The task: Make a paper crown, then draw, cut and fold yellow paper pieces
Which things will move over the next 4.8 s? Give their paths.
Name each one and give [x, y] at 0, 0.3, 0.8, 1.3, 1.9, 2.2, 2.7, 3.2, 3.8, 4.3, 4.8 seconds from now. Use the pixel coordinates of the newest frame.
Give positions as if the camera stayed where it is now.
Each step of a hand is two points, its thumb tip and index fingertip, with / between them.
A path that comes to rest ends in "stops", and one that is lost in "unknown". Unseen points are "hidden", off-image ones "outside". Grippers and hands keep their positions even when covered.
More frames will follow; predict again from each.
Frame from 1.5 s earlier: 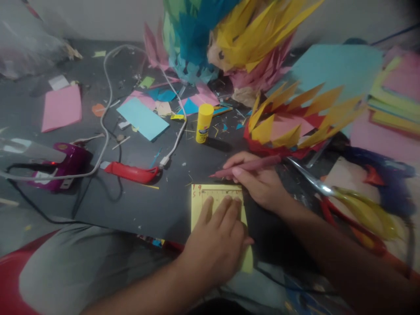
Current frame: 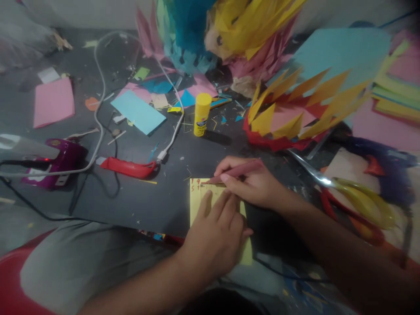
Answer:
pink marker pen: [233, 172] [246, 167] [252, 165] [254, 165] [288, 197] [284, 190] [303, 205] [291, 213] [288, 214] stops
yellow paper sheet: [219, 219] [219, 219] [219, 219] [219, 219] [219, 219] [219, 226] [227, 209] stops
clear plastic ruler: [237, 192] [237, 192] [237, 191] [237, 193] [240, 192] [239, 188] [247, 197] [233, 200] stops
left hand: [250, 227]/[239, 217] [249, 227]/[240, 215] [248, 227]/[240, 218] [246, 227]/[238, 218] [251, 231]/[239, 220] [218, 258]/[213, 239] [239, 230]/[228, 213] [253, 255]/[240, 228] [250, 234]/[243, 208] [249, 232]/[241, 207] [247, 231]/[240, 209]
right hand: [222, 176]/[217, 181] [231, 173]/[230, 179] [238, 172]/[242, 179] [239, 172]/[240, 178] [268, 203]/[265, 189] [268, 204]/[271, 189] [271, 206]/[280, 195] [266, 214]/[269, 207] [266, 216]/[269, 212] [265, 216]/[266, 210] [263, 219]/[265, 211]

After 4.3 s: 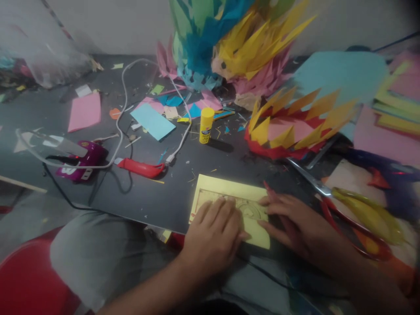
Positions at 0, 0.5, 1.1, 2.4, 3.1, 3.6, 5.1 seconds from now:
pink marker pen: [284, 217] [283, 219] [283, 219] [277, 199] [231, 191] [232, 190] [265, 191]
left hand: [246, 233]/[240, 210] [245, 231]/[239, 212] [244, 231]/[239, 211] [243, 229]/[238, 213] [242, 231]/[237, 212] [237, 235]/[235, 211] [239, 232]/[236, 211]
right hand: [263, 220]/[263, 213] [261, 222]/[262, 214] [263, 223]/[262, 214] [245, 188]/[226, 185] [215, 193]/[207, 192] [215, 192]/[208, 192] [243, 195]/[239, 199]

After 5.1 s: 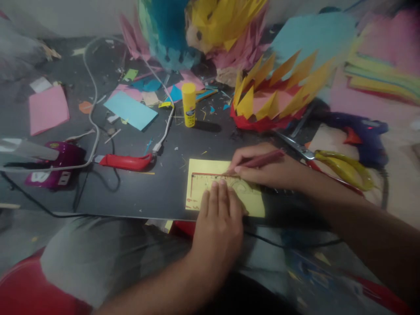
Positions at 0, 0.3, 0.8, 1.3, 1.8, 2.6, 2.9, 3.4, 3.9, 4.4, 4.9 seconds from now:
pink marker pen: [256, 162] [259, 160] [273, 179] [270, 185] [279, 194] [273, 198] stops
yellow paper sheet: [224, 187] [224, 187] [224, 187] [224, 187] [224, 187] [230, 166] stops
clear plastic ruler: [226, 184] [226, 184] [226, 182] [224, 175] [228, 184] [226, 185] [226, 187] stops
left hand: [236, 206]/[231, 188] [237, 207]/[231, 188] [239, 207]/[233, 190] [244, 238]/[237, 214] [251, 219]/[239, 196] [202, 173]/[208, 165] [200, 176]/[207, 168] [199, 176]/[206, 168] [197, 175]/[204, 168] [242, 222]/[235, 196] [244, 220]/[235, 195]
right hand: [235, 170]/[233, 175] [238, 166]/[240, 172] [252, 186]/[241, 175] [262, 189]/[248, 191] [272, 199]/[258, 201] [269, 208]/[251, 206] [264, 207]/[252, 206] [268, 210]/[254, 209] [267, 208]/[253, 207] [266, 208]/[253, 204] [266, 204]/[254, 204]

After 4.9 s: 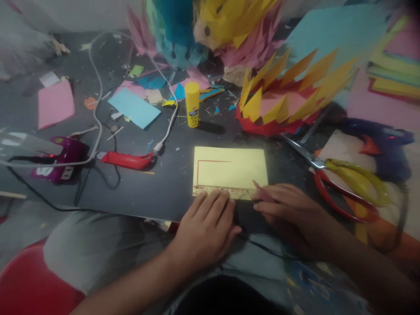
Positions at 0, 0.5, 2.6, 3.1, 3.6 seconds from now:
pink marker pen: [276, 206] [239, 185] [284, 192] [306, 211] hidden
clear plastic ruler: [228, 193] [228, 195] [230, 194] [247, 195] hidden
left hand: [242, 228]/[235, 201] [242, 223]/[234, 202] [239, 223]/[234, 201] [213, 175]/[218, 168] [202, 193]/[203, 189]
right hand: [267, 213]/[254, 211] [221, 185]/[213, 185] [264, 200]/[254, 185] [281, 223]/[279, 210] unknown

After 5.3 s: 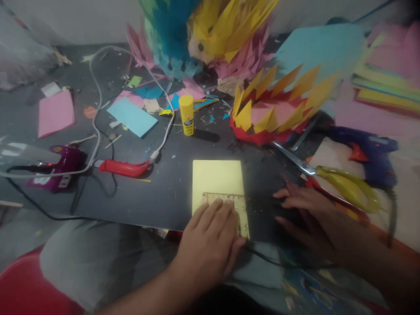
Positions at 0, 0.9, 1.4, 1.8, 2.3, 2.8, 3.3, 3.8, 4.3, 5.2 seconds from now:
pink marker pen: [303, 208] [303, 209] [301, 207] [301, 207] [246, 190] [240, 200] [251, 211] [272, 213] [313, 193] outside
clear plastic ruler: [240, 201] [240, 201] [240, 202] [240, 201] [239, 202] [239, 202] [239, 201] [240, 201] [239, 201] [287, 218]
left hand: [242, 238]/[239, 214] [242, 241]/[238, 213] [242, 241]/[237, 214] [240, 240]/[237, 213] [239, 236]/[237, 213] [240, 237]/[236, 214] [240, 238]/[236, 213] [241, 237]/[237, 213] [237, 241]/[234, 223] outside/[253, 302]
right hand: [281, 217]/[277, 205] [281, 214]/[278, 203] [281, 214]/[278, 205] [280, 215]/[277, 204] [227, 190]/[214, 195] [223, 198]/[214, 203] [230, 203]/[223, 209] [247, 201]/[239, 207] [287, 182]/[276, 183] outside

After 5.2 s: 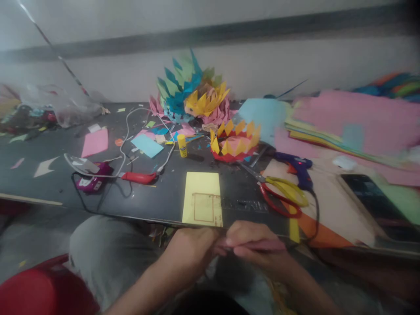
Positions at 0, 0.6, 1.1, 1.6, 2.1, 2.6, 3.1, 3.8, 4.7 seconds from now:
pink marker pen: [251, 246] [276, 198] [266, 215] [232, 214] [231, 210] [233, 212] [227, 217] [227, 217] [218, 169]
right hand: [234, 253]/[227, 248] [306, 204]/[287, 199] [291, 228]/[281, 217] [245, 232]/[236, 216] [242, 226]/[234, 209] [250, 230]/[238, 212] [242, 232]/[228, 216] unknown

